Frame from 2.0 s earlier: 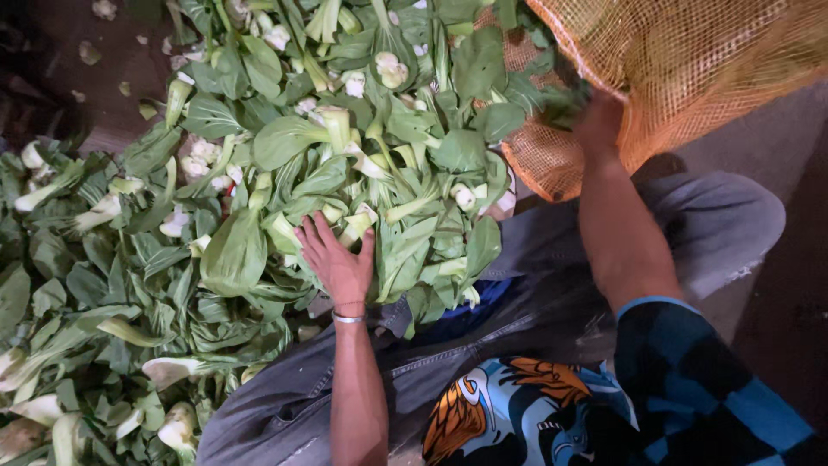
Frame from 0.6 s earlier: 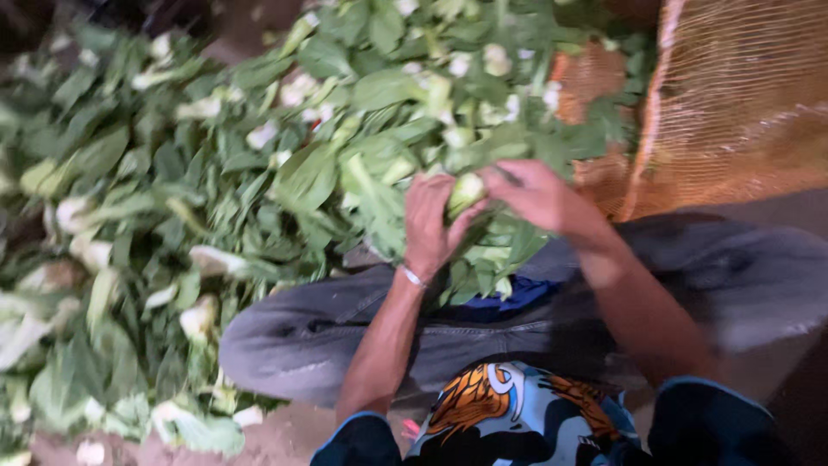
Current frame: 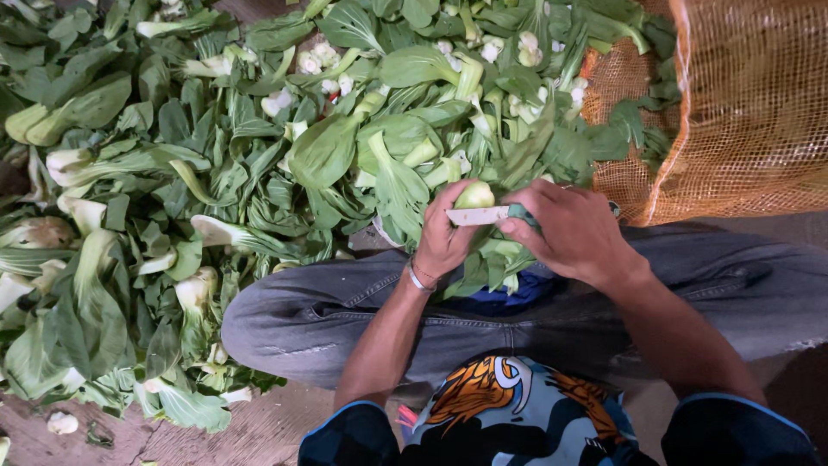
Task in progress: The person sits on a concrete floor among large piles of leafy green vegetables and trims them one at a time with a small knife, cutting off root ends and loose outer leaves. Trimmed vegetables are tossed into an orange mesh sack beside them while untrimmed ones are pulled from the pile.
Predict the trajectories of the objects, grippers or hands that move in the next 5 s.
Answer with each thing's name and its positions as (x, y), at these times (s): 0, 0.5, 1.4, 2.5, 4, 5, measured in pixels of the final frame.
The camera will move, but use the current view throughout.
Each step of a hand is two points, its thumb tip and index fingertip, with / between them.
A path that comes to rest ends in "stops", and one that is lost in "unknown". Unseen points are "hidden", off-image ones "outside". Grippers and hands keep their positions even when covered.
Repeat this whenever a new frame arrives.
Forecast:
small knife with teal handle: (498, 215) (493, 215) (530, 182) (523, 206) hidden hidden
small bok choy: (475, 207) (472, 210) (489, 236) (481, 236) outside hidden
orange mesh sack: (737, 123) (737, 123) (737, 123) (737, 123) (737, 123) (827, 131)
left hand: (482, 213)/(473, 181) (477, 219)/(472, 187) (487, 242)/(488, 208) (479, 241)/(479, 209) (436, 191)/(415, 166) (465, 198)/(451, 176)
right hand: (503, 229)/(510, 205) (498, 229)/(509, 207) (533, 199)/(546, 193) (530, 215)/(539, 203) outside (650, 148)/(656, 148)

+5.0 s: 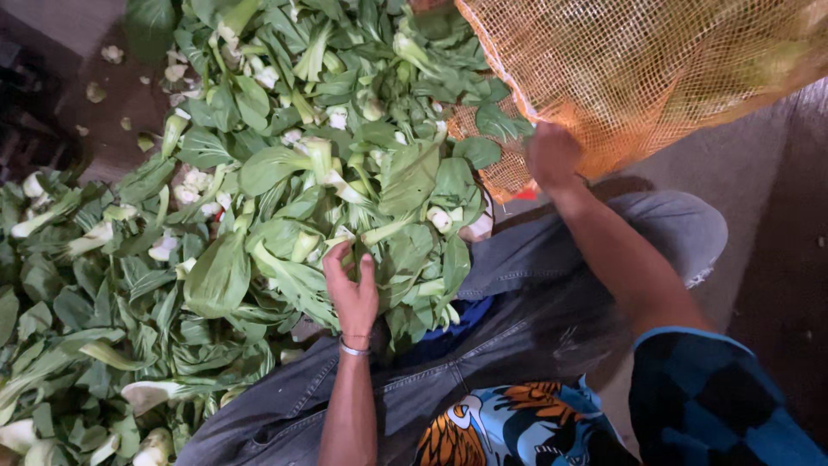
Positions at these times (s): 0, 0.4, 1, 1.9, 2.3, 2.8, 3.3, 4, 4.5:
small knife with teal handle: hidden hidden hidden (478, 297) (464, 282) (438, 256) (399, 215) (324, 271) (461, 330)
large bok choy: hidden (532, 127) (509, 124) (391, 231) (387, 224) (366, 225) (354, 259) (298, 266) (286, 249)
orange mesh sack: (640, 78) (617, 79) (500, 108) stops
left hand: (368, 258)/(347, 243) (369, 259)/(350, 244) (376, 257)/(359, 241) (291, 261)/(283, 254) (359, 263)/(341, 243) (344, 253)/(322, 243) (399, 272)/(309, 229) (336, 263)/(265, 248) (317, 244)/(258, 234)
right hand: (523, 135)/(528, 132) (552, 121)/(568, 117) (566, 118)/(557, 107) (442, 239)/(444, 223) (459, 204)/(483, 180) (367, 247)/(355, 183) (384, 283)/(351, 215) (338, 306)/(337, 251) (430, 313)/(421, 307)

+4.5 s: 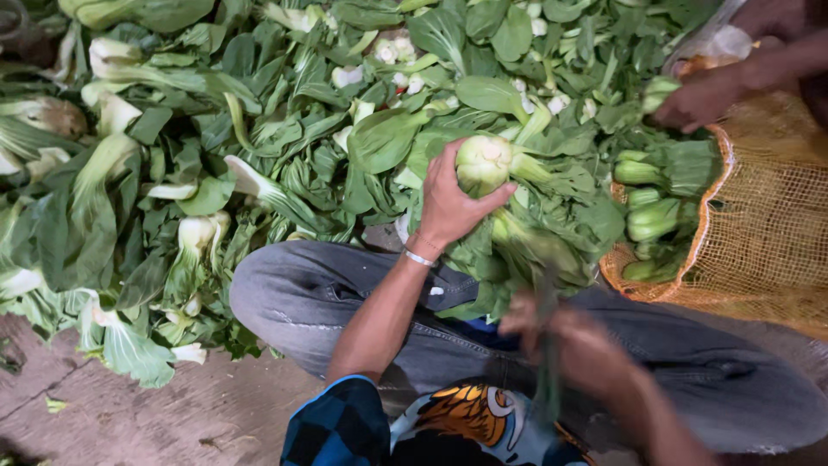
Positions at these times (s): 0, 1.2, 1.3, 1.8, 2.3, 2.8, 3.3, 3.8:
small knife with teal handle: (547, 343) (514, 220) (513, 218) (592, 148) (556, 236) (556, 221) (662, 77) (548, 212)
large bok choy: (485, 171) (493, 203) (492, 202) (494, 218) (494, 209) (511, 228) (498, 223) (496, 222)
left hand: (511, 188)/(472, 140) (514, 229)/(486, 175) (513, 229)/(485, 175) (511, 233)/(491, 187) (515, 231)/(500, 184) (512, 253)/(511, 190) (495, 225)/(519, 176) (506, 233)/(513, 185)
right hand: (537, 310)/(516, 300) (512, 232)/(549, 212) (514, 233)/(548, 213) (604, 160)/(613, 168) (521, 239)/(532, 202) (538, 252)/(548, 209) (639, 107)/(665, 77) (543, 239)/(557, 202)

